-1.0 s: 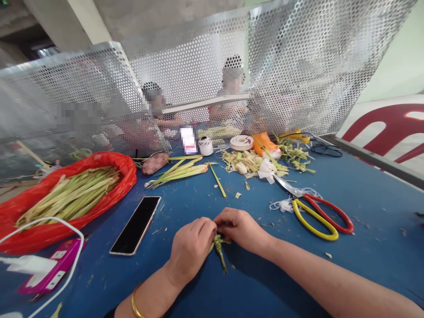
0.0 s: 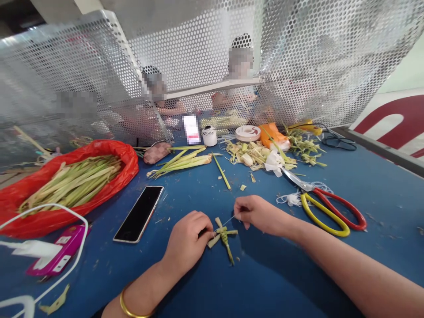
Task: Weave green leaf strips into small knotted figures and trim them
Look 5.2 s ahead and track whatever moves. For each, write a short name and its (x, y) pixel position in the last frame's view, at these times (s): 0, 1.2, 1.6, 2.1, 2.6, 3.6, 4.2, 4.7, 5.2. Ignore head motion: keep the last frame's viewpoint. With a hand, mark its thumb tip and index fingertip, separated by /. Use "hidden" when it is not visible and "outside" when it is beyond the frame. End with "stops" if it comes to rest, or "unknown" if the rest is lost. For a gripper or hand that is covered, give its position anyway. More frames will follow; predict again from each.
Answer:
woven green leaf figure: (223, 235) (220, 243) (220, 242) (221, 241) (221, 238) (219, 235) (220, 233) (219, 230) (217, 227)
left hand: (209, 231)/(210, 238) (217, 223)/(215, 227) (220, 220)/(217, 222) (220, 222)/(224, 225) (222, 219)/(221, 224) (221, 222)/(218, 222) (209, 218)/(213, 223) (212, 216)/(215, 223) (205, 215)/(205, 220)
right hand: (238, 217)/(240, 220) (225, 223)/(228, 230) (220, 220)/(228, 226) (218, 217)/(225, 222) (222, 209)/(222, 214) (224, 213)/(218, 205) (227, 217)/(216, 213) (224, 216)/(222, 222) (236, 220)/(238, 227)

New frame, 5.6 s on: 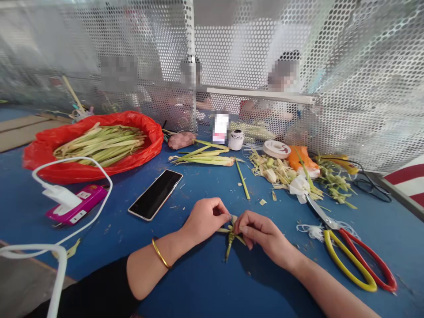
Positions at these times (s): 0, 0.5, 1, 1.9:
woven green leaf figure: (231, 235) (232, 237) (231, 233) (252, 213)
left hand: (231, 216)/(228, 219) (237, 216)/(231, 220) (235, 212)/(231, 215) (263, 222)/(255, 210)
right hand: (239, 224)/(242, 235) (238, 224)/(243, 235) (237, 221)/(242, 232) (269, 202)/(263, 207)

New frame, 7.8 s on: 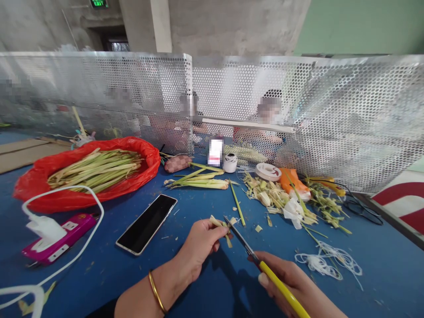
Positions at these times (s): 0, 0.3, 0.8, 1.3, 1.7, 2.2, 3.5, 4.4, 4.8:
woven green leaf figure: (223, 227) (223, 228) (224, 219) (220, 215) (223, 216) (222, 219) (222, 222) (231, 236) (232, 237)
scissors with red and yellow handles: (258, 262) (257, 262) (273, 253) (260, 261) (278, 248) (275, 256) (276, 262) (280, 264) (278, 266)
left hand: (230, 227)/(230, 233) (229, 226)/(230, 232) (231, 223)/(229, 218) (229, 222)/(225, 217) (229, 221)/(226, 216) (226, 223)/(227, 222) (227, 225)/(228, 222) (236, 231)/(233, 230) (235, 238)/(233, 235)
right hand: (252, 271)/(250, 275) (250, 274)/(250, 280) (268, 272)/(260, 237) (268, 279)/(252, 245) (270, 261)/(268, 229) (282, 273)/(268, 237) (285, 272)/(267, 243) (288, 290)/(263, 257) (276, 284)/(265, 265)

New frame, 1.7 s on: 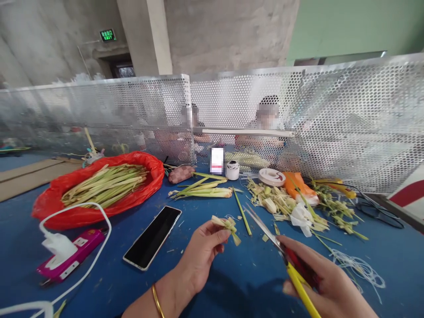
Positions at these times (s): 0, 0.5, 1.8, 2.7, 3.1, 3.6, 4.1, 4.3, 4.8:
woven green leaf figure: (227, 226) (226, 230) (227, 233) (237, 247) (237, 248) (236, 248) (235, 245) (235, 245) (237, 248)
scissors with red and yellow handles: (286, 259) (285, 267) (286, 274) (290, 276) (289, 278) (287, 279) stops
left hand: (234, 231)/(230, 226) (231, 233)/(232, 232) (232, 235)/(233, 232) (241, 241)/(238, 241) (240, 249)/(239, 245) (238, 249)/(237, 245) (238, 245)/(237, 243) (238, 245)/(237, 242) (240, 251)/(242, 250)
right hand: (279, 273)/(275, 238) (294, 286)/(275, 247) (297, 285)/(275, 253) (301, 306)/(272, 269) (287, 300)/(275, 278) (287, 302)/(272, 272) (281, 300)/(276, 288) (289, 310)/(271, 270) (285, 308)/(270, 270)

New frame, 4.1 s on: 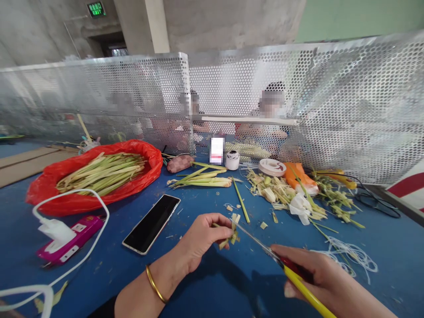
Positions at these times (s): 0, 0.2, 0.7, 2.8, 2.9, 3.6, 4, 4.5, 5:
woven green leaf figure: (233, 232) (232, 232) (234, 235) (225, 211) (225, 211) (226, 214) (226, 210) (246, 231) (249, 243)
scissors with red and yellow handles: (281, 262) (279, 263) (279, 263) hidden (276, 259) (277, 258) (281, 245) (272, 252) (265, 236)
left hand: (235, 232)/(234, 230) (235, 232)/(234, 229) (238, 238)/(240, 237) (224, 215)/(219, 207) (224, 215)/(220, 208) (228, 219)/(222, 210) (226, 214)/(221, 209) (247, 235)/(241, 231) (250, 238)/(249, 245)
right hand: (276, 282)/(271, 272) (283, 291)/(267, 255) (280, 290)/(266, 255) unknown

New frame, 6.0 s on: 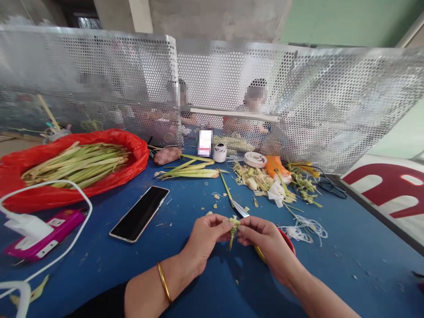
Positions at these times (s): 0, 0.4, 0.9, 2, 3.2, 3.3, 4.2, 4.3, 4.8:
woven green leaf figure: (234, 228) (235, 229) (236, 228) (235, 212) (234, 236) (236, 243) stops
left hand: (237, 221)/(232, 226) (238, 221)/(232, 227) (246, 237)/(240, 234) (238, 222)/(238, 227) (240, 227)/(237, 231) (243, 233)/(239, 237) (241, 223)/(238, 230) (241, 225)/(238, 231) (238, 228)/(238, 234)
right hand: (235, 225)/(236, 231) (238, 223)/(236, 225) (237, 220)/(238, 227) (250, 208)/(244, 211) (238, 222)/(239, 220) (236, 224)/(238, 227) (238, 224)/(239, 230) (237, 224)/(239, 230) (238, 224)/(243, 234)

